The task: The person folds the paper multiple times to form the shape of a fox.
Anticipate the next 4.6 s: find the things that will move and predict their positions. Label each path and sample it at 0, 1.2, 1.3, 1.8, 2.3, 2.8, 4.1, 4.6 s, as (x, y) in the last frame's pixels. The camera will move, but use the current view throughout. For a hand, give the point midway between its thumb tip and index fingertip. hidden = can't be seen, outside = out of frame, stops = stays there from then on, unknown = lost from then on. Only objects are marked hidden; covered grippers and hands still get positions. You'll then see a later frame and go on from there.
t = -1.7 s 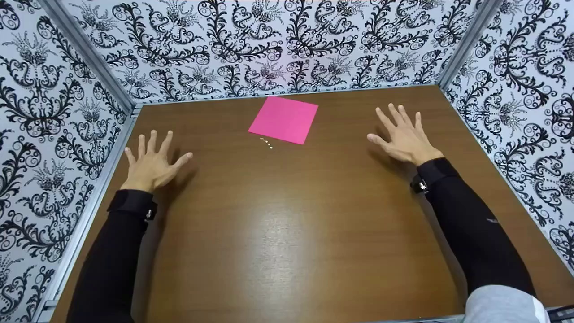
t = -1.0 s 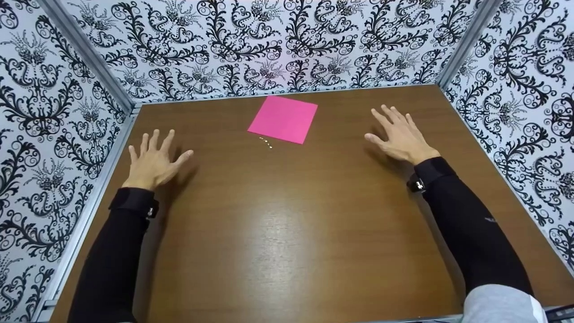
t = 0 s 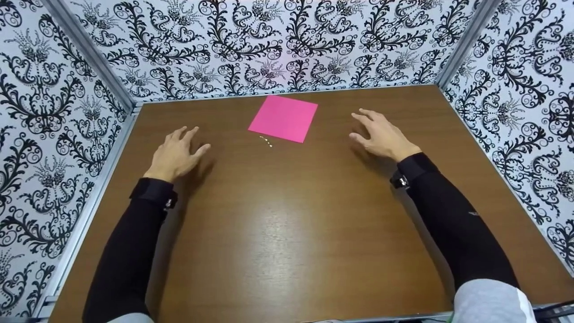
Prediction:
pink origami paper: (283, 118) (283, 118) (283, 118) (284, 118) (284, 121) (283, 125) (282, 138) (281, 145)
left hand: (205, 138) (261, 138) (264, 138) (269, 140) (269, 145) (269, 150) (266, 156) (268, 148)
right hand: (353, 127) (312, 134) (309, 136) (301, 143) (301, 150) (302, 154) (306, 162) (308, 168)

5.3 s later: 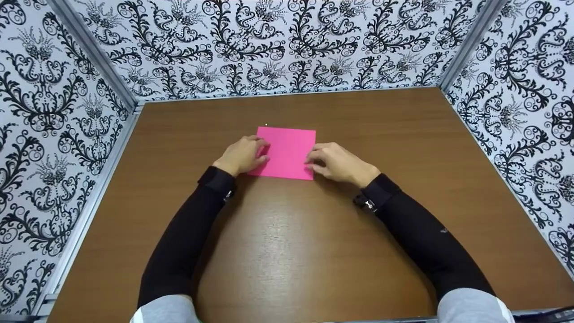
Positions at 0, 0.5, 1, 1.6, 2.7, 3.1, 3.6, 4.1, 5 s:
pink origami paper: (283, 153) (284, 158) (286, 163) stops
left hand: (270, 153) (270, 158) (271, 164) (273, 166) (280, 169) (279, 165) (271, 147) (273, 140) (273, 142)
right hand: (309, 169) (306, 167) (308, 177) (308, 185) (307, 192) stops

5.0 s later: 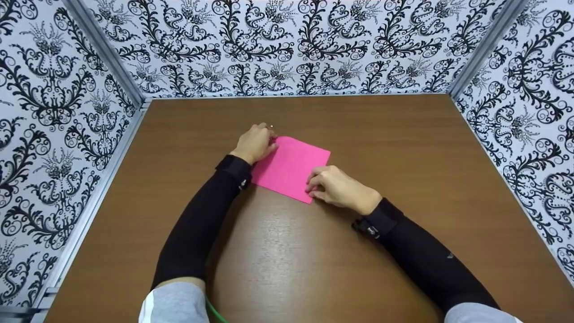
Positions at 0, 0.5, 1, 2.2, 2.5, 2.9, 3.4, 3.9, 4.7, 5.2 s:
pink origami paper: (291, 168) (291, 167) (291, 167) (291, 168) (292, 169) (295, 171) (299, 173) stops
left hand: (278, 144) (278, 144) (280, 138) (285, 141) (289, 146) (292, 160) (293, 172) (296, 183) (299, 193) (299, 197)

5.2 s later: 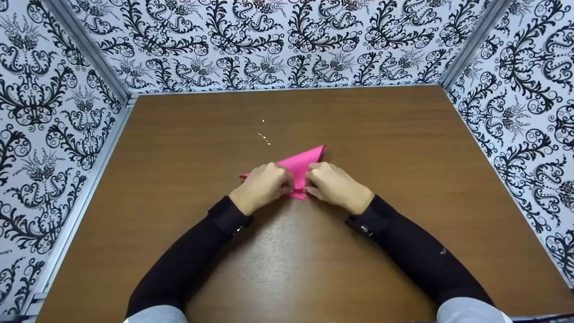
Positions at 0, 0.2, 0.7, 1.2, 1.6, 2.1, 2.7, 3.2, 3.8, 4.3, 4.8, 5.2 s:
right hand: (310, 191) (310, 192) (308, 192) (309, 191) (308, 190) (307, 191) (307, 193) (306, 194) (306, 194) (305, 194) (306, 183) (300, 166)

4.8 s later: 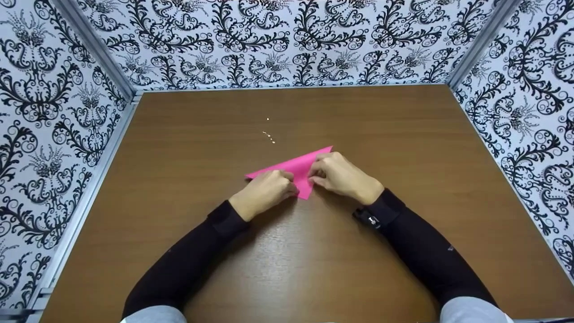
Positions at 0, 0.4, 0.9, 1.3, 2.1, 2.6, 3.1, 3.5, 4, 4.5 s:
right hand: (311, 182) (305, 165) (295, 163) (292, 163) (291, 161) (293, 159) (294, 159) (297, 157) (303, 156) (309, 155)

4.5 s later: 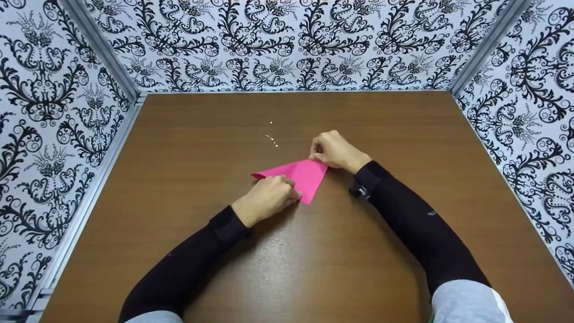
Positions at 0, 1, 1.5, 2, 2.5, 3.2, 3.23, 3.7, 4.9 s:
right hand: (312, 159) (332, 154) (338, 152) (338, 149) (324, 153) (310, 176) (310, 177) (313, 185) (313, 186)

